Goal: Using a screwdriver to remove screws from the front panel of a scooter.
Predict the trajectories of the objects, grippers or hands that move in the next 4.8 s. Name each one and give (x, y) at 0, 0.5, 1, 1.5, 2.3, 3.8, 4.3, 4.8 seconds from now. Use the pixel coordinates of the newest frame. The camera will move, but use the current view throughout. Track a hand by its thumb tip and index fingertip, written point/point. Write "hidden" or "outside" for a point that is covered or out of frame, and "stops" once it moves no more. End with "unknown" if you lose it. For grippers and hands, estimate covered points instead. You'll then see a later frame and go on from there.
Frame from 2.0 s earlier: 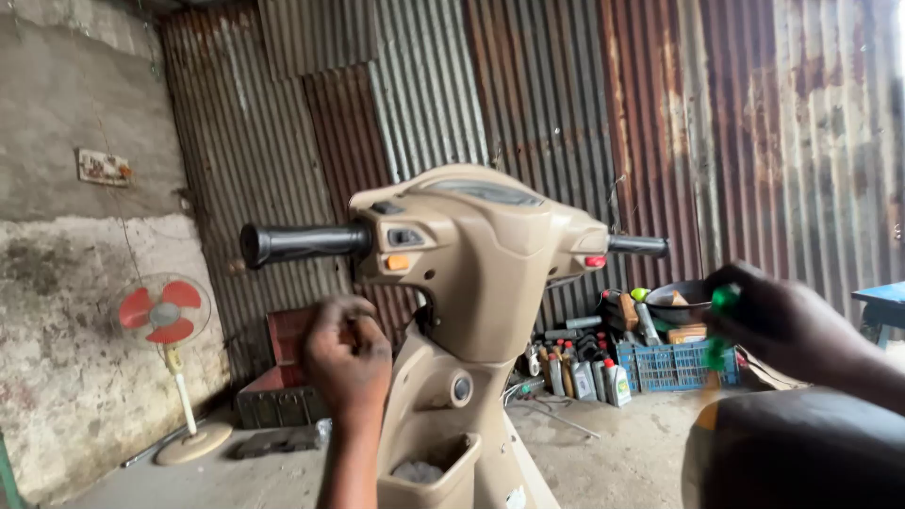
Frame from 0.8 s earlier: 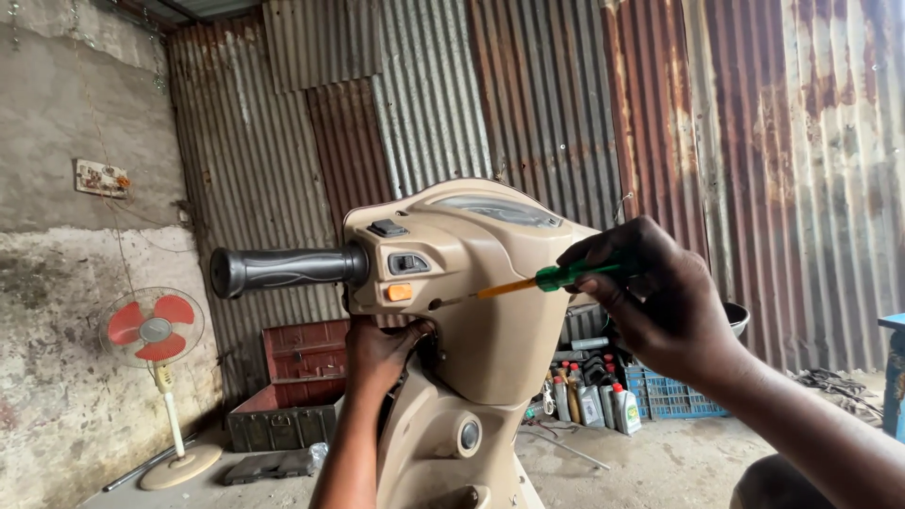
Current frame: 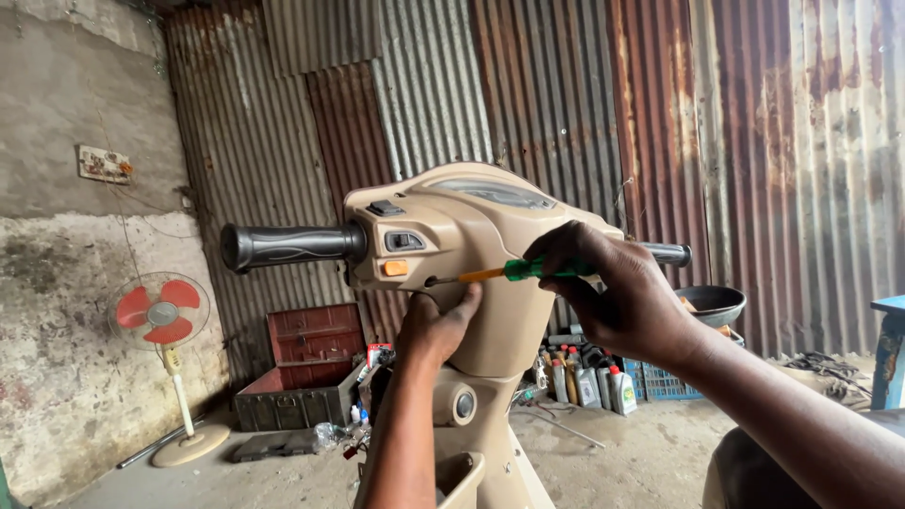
green-handled screwdriver: (518, 269) (515, 269) (520, 268) (524, 260) (506, 267) (487, 260) stops
left hand: (478, 288)/(453, 288) (446, 289)/(430, 301) (377, 289)/(396, 268) (408, 291)/(418, 293) (421, 295)/(425, 290) (496, 306)/(420, 296) stops
right hand: (548, 283)/(545, 265) (548, 278)/(536, 261) (555, 271)/(547, 254) (562, 267)/(554, 252) (537, 277)/(516, 257) (501, 264)/(505, 222) (510, 263)/(487, 225) (497, 265)/(496, 223)

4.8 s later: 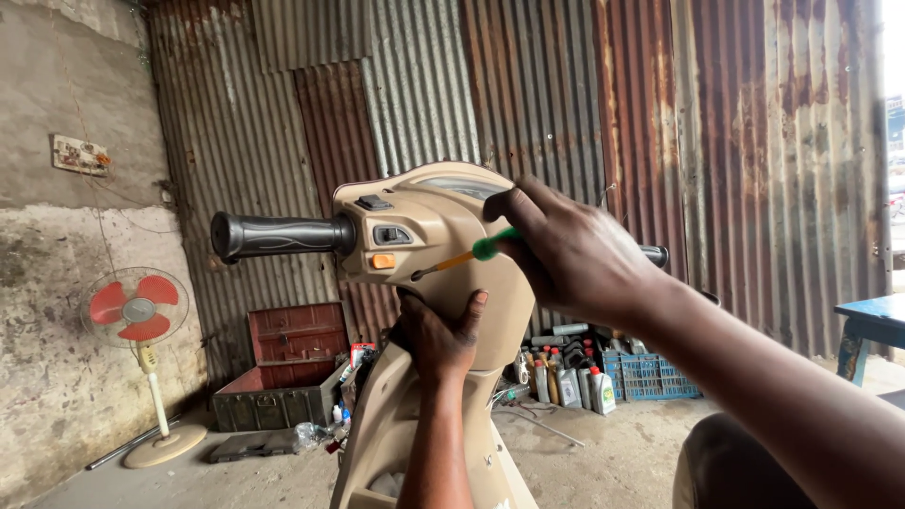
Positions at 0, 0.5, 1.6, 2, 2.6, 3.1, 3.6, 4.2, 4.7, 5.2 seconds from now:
green-handled screwdriver: (486, 247) (490, 253) (491, 252) (489, 247) (484, 254) (491, 253) (507, 260) (542, 242) (555, 251) (598, 193)
beige scooter handlebar assembly: (452, 252) (451, 251) (451, 251) (453, 246) (453, 249) (455, 251) (463, 251) (473, 250) (462, 250) (453, 235)
left hand: (488, 298)/(412, 289) (487, 297)/(412, 290) (488, 295)/(413, 288) (488, 292)/(405, 286) (492, 293)/(416, 285) (490, 295)/(408, 288) (389, 293)/(400, 283) (424, 288)/(421, 280) (413, 287)/(418, 280) (402, 277)/(404, 276)
right hand: (495, 250)/(495, 209) (502, 241)/(513, 212) (504, 244)/(510, 210) (506, 243)/(519, 209) (501, 244)/(494, 219) (505, 241)/(503, 221) (529, 234)/(516, 207) (556, 256)/(534, 232) (564, 265)/(546, 243) (622, 196)/(619, 172)

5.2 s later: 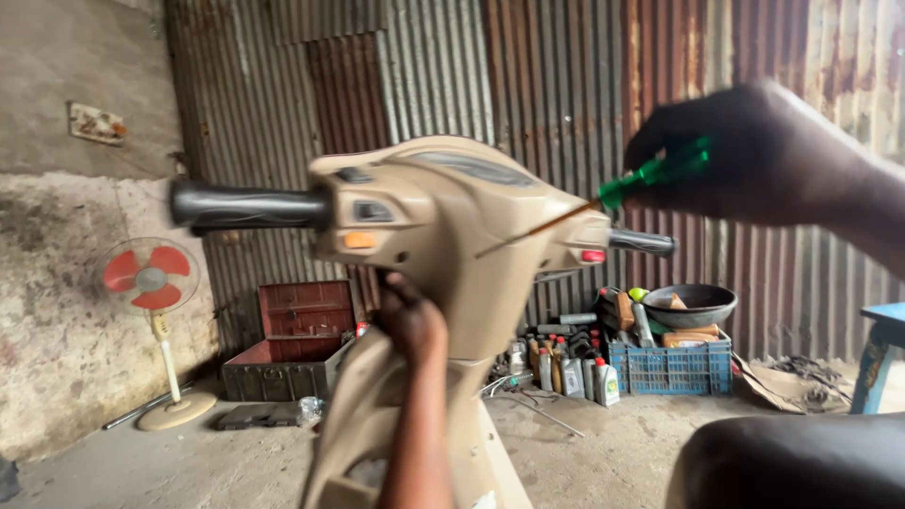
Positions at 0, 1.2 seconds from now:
green-handled screwdriver: (612, 192) (621, 153)
beige scooter handlebar assembly: (452, 229) (423, 225)
left hand: (394, 272)/(399, 270) (372, 270)/(347, 262)
right hand: (641, 198)/(639, 168) (647, 158)/(635, 134)

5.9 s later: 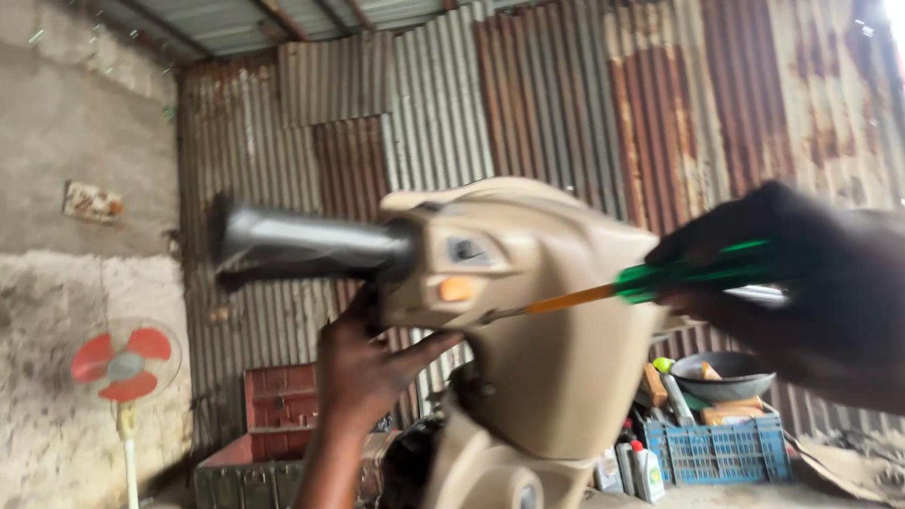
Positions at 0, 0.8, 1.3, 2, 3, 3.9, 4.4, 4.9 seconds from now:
green-handled screwdriver: (633, 284) (613, 272) (612, 296) (539, 322) (514, 338) (547, 332) (545, 319) (528, 316)
beige scooter handlebar assembly: (523, 290) (508, 298) (503, 303) (465, 309) stops
left hand: (454, 340)/(408, 275) (425, 348)/(398, 297) (426, 346)/(387, 294) (420, 332)/(372, 306) (418, 334)/(364, 311) (417, 335)/(363, 315) (418, 335)/(361, 313) (414, 335)/(357, 310)
right hand: (683, 298)/(680, 261) (656, 273)/(678, 240) (648, 313)/(685, 289) (575, 337)/(561, 299) (536, 349)/(511, 306) (581, 332)/(574, 303) (571, 322)/(535, 279) (545, 312)/(542, 285)

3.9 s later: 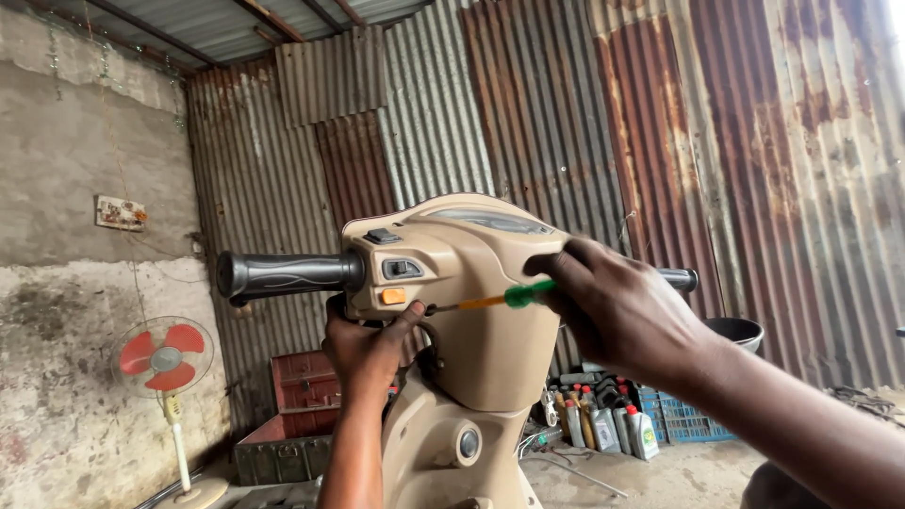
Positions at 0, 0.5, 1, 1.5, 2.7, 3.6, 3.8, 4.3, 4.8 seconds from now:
green-handled screwdriver: (518, 296) (513, 285) (494, 283) (490, 281) (500, 287) (532, 259) (602, 248) (628, 385) (622, 403)
beige scooter handlebar assembly: (470, 287) (470, 286) (468, 285) (471, 287) (470, 290) (481, 302) stops
left hand: (419, 305)/(372, 290) (419, 305)/(370, 289) (415, 305)/(366, 286) (417, 308)/(370, 291) (418, 330)/(358, 298) (367, 351)/(329, 316) (377, 384)/(382, 379) outside outside
right hand: (546, 294)/(541, 270) (534, 286)/(504, 251) (508, 278)/(506, 256) (500, 272)/(495, 242) (515, 294)/(505, 259) (561, 250)/(567, 198) (594, 207)/(620, 142) (624, 403)/(615, 387) (616, 421)/(609, 405)

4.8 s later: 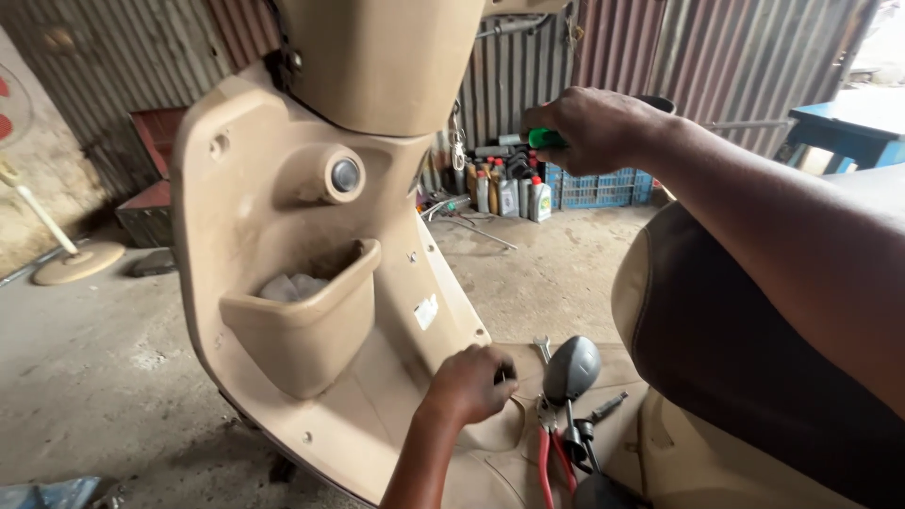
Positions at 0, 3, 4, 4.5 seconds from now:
green-handled screwdriver: (546, 139) hidden outside outside
beige scooter handlebar assembly: (382, 49) outside outside outside
left hand: (512, 392)/(508, 387) outside outside outside

